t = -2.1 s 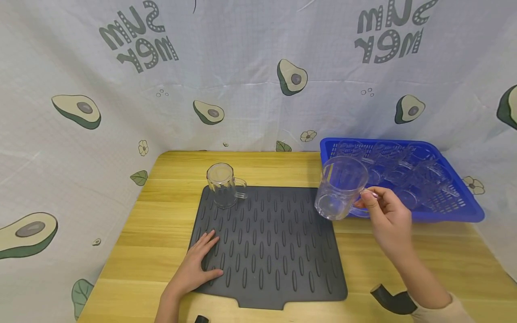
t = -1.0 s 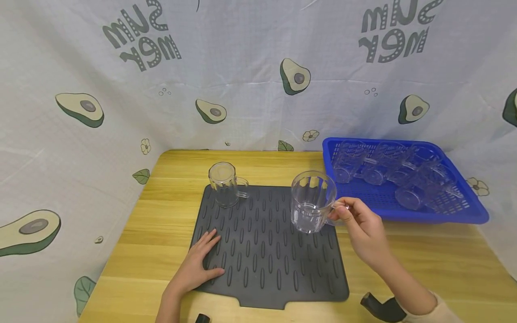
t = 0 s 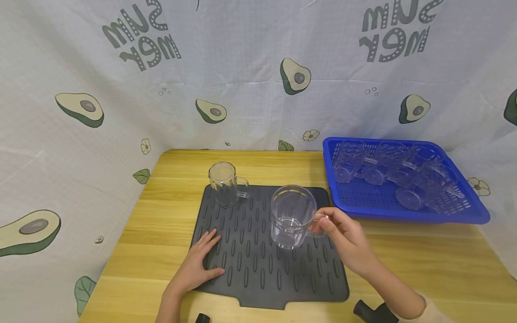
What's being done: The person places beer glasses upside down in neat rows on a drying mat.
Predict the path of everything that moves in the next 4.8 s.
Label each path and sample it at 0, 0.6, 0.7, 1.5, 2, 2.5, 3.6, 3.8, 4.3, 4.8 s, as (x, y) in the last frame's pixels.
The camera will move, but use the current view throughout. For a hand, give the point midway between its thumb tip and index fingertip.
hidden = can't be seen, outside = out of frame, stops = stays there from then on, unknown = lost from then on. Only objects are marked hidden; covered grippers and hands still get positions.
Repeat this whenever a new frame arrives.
clear beer mug: (292, 217) (285, 219) (285, 219) (285, 219) (284, 221) (277, 227) (268, 246) (268, 248) (267, 251) (265, 252)
left hand: (232, 255) (232, 252) (233, 248) (275, 235) (282, 232) (277, 225) (273, 220) (273, 220) (275, 224) (276, 224)
right hand: (328, 221) (321, 223) (320, 223) (321, 223) (318, 227) (311, 237) (301, 262) (300, 266) (299, 270) (298, 271)

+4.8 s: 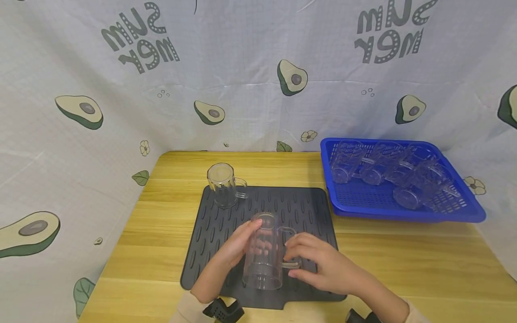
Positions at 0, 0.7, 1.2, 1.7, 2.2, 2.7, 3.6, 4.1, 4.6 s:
clear beer mug: (263, 251) (266, 253) (267, 256) (268, 252) (270, 248) (271, 243) (271, 227) (268, 204) (266, 190)
left hand: (274, 224) (273, 222) (275, 226) (275, 229) (278, 233) (281, 231) (277, 212) (272, 193) (271, 182)
right hand: (296, 269) (303, 241) (305, 239) (304, 241) (303, 242) (303, 238) (298, 220) (294, 200) (290, 187)

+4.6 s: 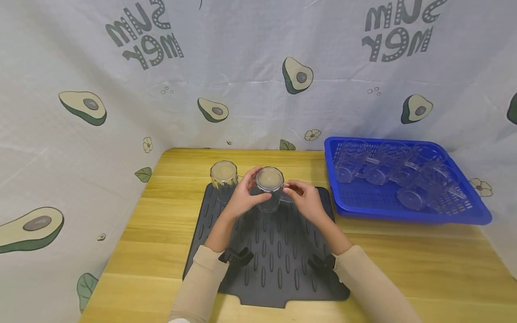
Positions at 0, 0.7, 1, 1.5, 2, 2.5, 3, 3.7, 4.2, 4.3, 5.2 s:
left hand: (274, 181) (272, 179) (270, 176) (267, 176) (263, 181) (259, 189) (255, 201) (249, 226) (239, 239) (237, 240) (238, 248)
right hand: (294, 187) (291, 185) (290, 183) (290, 182) (295, 183) (303, 185) (319, 195) (347, 201) (370, 198) (375, 198) (432, 191)

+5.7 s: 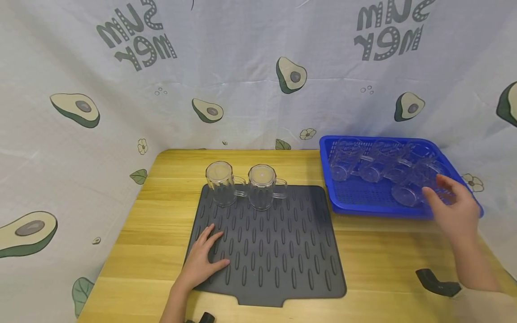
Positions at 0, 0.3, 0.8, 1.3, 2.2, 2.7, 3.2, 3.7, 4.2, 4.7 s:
right hand: (446, 181) (459, 181) (463, 183) (460, 185) (454, 191) (454, 191) (455, 189) (454, 189) (453, 186) (453, 180)

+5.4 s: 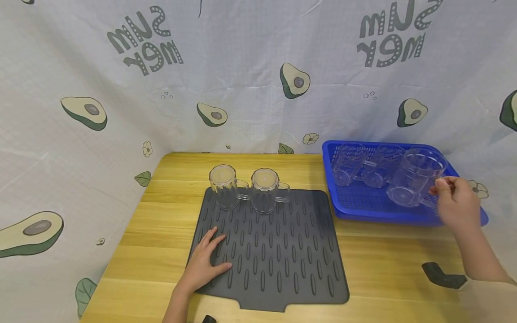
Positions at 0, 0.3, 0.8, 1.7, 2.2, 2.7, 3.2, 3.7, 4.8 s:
clear beer mug: (415, 179) (413, 176) (405, 174) (386, 180) (371, 183) (358, 187) (345, 190) (331, 197) (301, 214)
right hand: (453, 181) (452, 179) (444, 178) (425, 187) (407, 189) (396, 191) (383, 193) (369, 200) (335, 216)

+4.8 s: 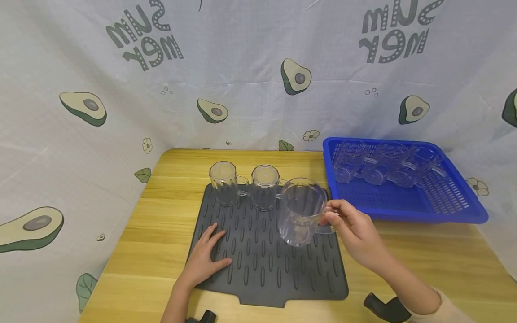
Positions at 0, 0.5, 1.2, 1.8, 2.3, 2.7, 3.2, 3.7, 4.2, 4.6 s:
clear beer mug: (301, 212) (295, 213) (292, 211) (291, 215) (283, 222) (277, 237) (273, 249) (273, 254) stops
left hand: (237, 247) (237, 246) (266, 227) (286, 238) (281, 223) (280, 222) (280, 217) (281, 221) stops
right hand: (336, 213) (328, 214) (326, 213) (323, 216) (316, 231) (309, 248) (306, 270) (307, 280) (307, 280) (310, 261)

